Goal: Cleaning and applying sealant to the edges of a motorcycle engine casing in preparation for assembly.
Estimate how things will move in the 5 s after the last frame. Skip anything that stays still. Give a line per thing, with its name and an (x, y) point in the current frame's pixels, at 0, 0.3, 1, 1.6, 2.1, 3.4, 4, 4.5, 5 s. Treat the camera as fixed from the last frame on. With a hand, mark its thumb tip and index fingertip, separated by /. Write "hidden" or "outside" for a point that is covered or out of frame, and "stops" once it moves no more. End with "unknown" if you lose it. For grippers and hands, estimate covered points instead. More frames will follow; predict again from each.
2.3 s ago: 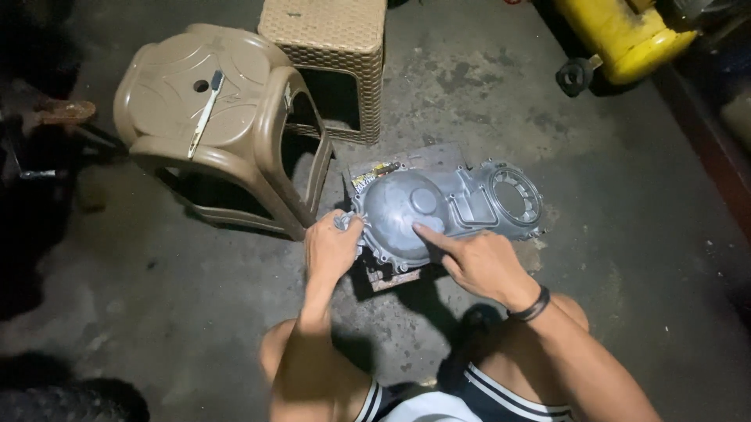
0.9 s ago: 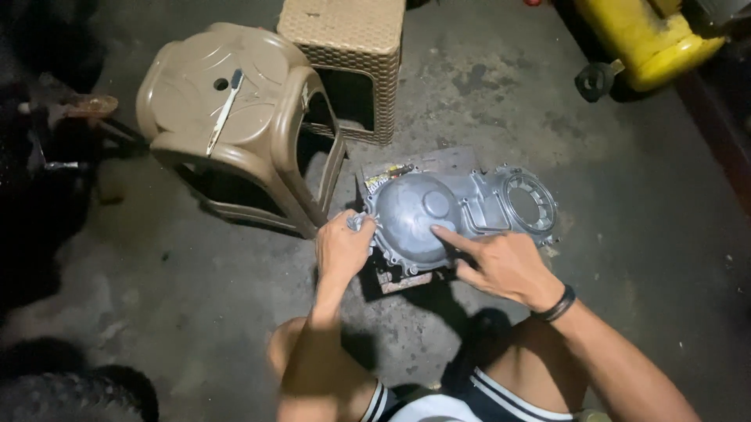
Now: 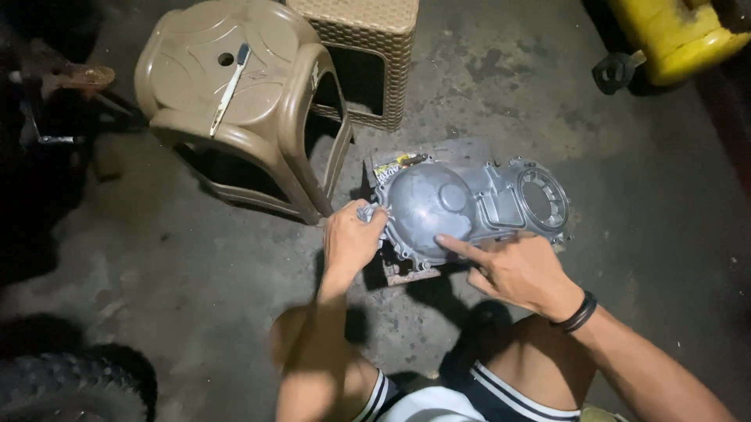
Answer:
right hand: (475, 267)/(443, 233) (481, 263)/(449, 230) (465, 251)/(432, 222) (461, 248)/(423, 224) (460, 238)/(423, 215) (456, 242)/(416, 221) (455, 233)/(417, 211) (467, 243)/(431, 221) (469, 254)/(442, 215)

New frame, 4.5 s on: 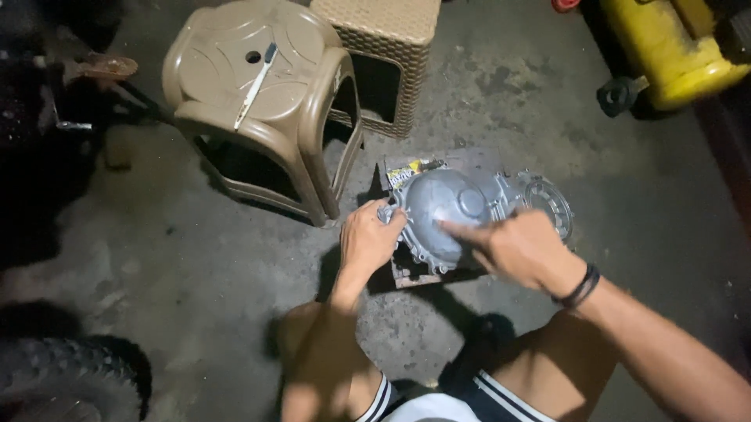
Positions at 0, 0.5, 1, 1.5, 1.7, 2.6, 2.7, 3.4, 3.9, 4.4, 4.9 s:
small gray rag: (386, 215) (386, 214) (384, 218) (381, 219) (381, 222) (374, 244) (372, 248) stops
left hand: (399, 212)/(390, 227) (400, 211)/(387, 225) (396, 215)/(386, 230) (393, 217)/(382, 235) (390, 218)/(384, 237) (381, 227)/(371, 243) (381, 231)/(370, 244) (382, 230)/(367, 237) stops
right hand: (479, 248)/(445, 225) (481, 259)/(456, 220) (469, 250)/(449, 206) (471, 261)/(452, 219) (460, 251)/(446, 215) (462, 280)/(442, 243) (455, 280)/(439, 246) (444, 285)/(424, 249) (442, 293)/(421, 258) (450, 282)/(435, 249) (456, 292)/(438, 258)

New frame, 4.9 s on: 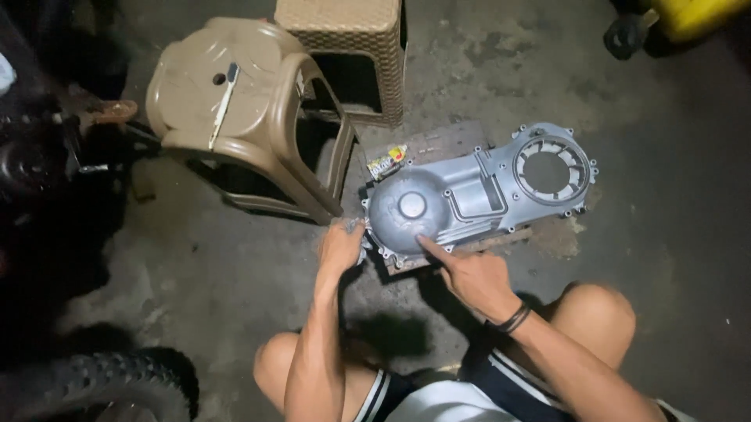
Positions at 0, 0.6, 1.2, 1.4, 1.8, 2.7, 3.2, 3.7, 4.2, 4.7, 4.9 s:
right hand: (448, 271)/(424, 240) (442, 277)/(418, 251) (430, 271)/(408, 241) (443, 263)/(421, 233) (438, 264)/(419, 234) (454, 264)/(433, 229) (449, 276)/(426, 247) (445, 271)/(420, 243) (454, 266)/(431, 238) (446, 275)/(419, 255) (438, 274)/(411, 248)

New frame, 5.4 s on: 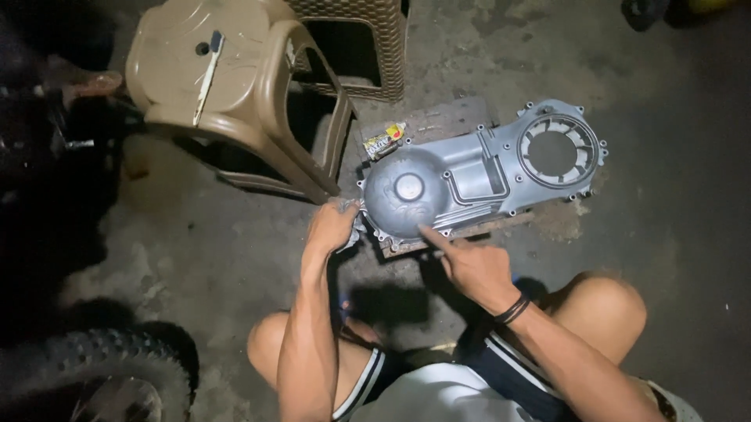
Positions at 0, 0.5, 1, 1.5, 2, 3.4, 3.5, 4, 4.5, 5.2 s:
silver motorcycle engine casing: (476, 175) (475, 173) (477, 173) (476, 173) (475, 171) (466, 174) (467, 175) (460, 180) (465, 175) (469, 173)
right hand: (450, 260)/(424, 228) (431, 254)/(405, 226) (448, 244)/(427, 214) (443, 254)/(419, 227) (440, 242)/(418, 212) (444, 242)/(418, 212) (435, 238)/(410, 209) (454, 237)/(417, 208) (408, 223)/(394, 201) (382, 219)/(391, 180)

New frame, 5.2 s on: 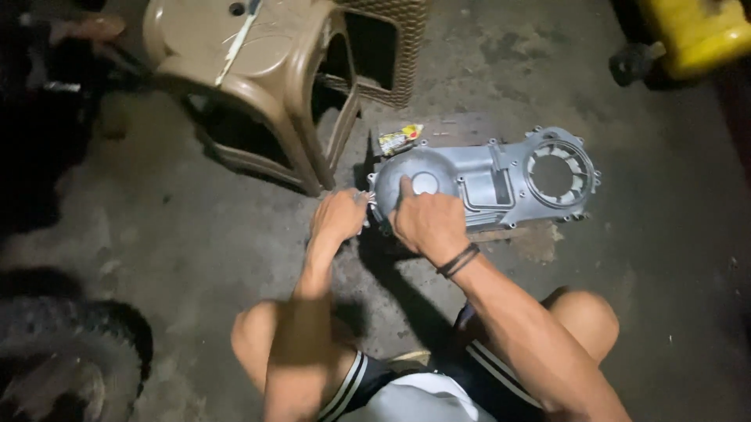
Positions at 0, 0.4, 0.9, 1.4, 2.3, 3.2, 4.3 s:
right hand: (393, 214)/(406, 178) (396, 213)/(409, 175) (400, 240)/(411, 199) (397, 226)/(401, 185) (401, 216)/(400, 182) (439, 241)/(431, 213) (436, 267)/(418, 230)

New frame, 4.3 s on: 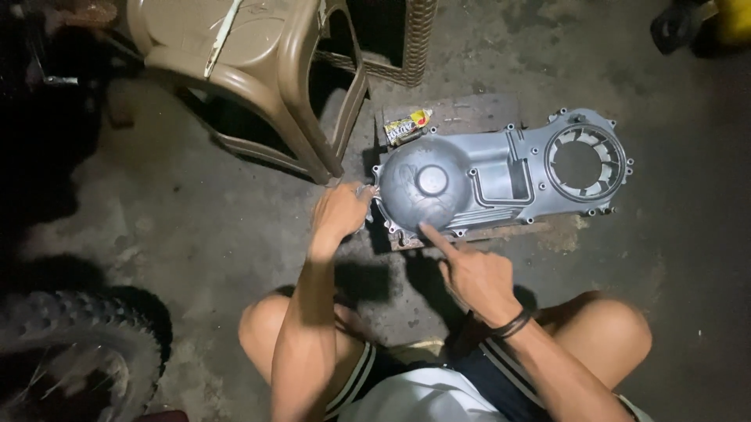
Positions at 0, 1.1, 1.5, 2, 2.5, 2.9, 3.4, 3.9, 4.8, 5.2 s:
silver motorcycle engine casing: (496, 175) (482, 180) (473, 175) (471, 174) (469, 171) (471, 172) (470, 172) (472, 171) (475, 172) (469, 176)
small gray rag: (367, 207) (387, 175) (391, 164) (390, 162) (388, 160) (389, 163) (387, 163) (385, 166) (381, 162) (387, 166)
left hand: (370, 186)/(358, 188) (398, 166)/(390, 188) (406, 159)/(395, 177) (403, 157)/(398, 172) (400, 156)/(396, 176) (402, 157)/(396, 179) (399, 158)/(396, 180) (398, 157)/(393, 179) (393, 157)/(388, 181) (402, 161)/(395, 184)
right hand: (447, 267)/(428, 228) (506, 239)/(489, 195) (505, 222)/(454, 204) (484, 214)/(432, 197) (501, 231)/(454, 212) (497, 234)/(450, 209) (489, 209)/(439, 187) (508, 204)/(457, 188) (517, 190)/(465, 182) (498, 160)/(454, 139)

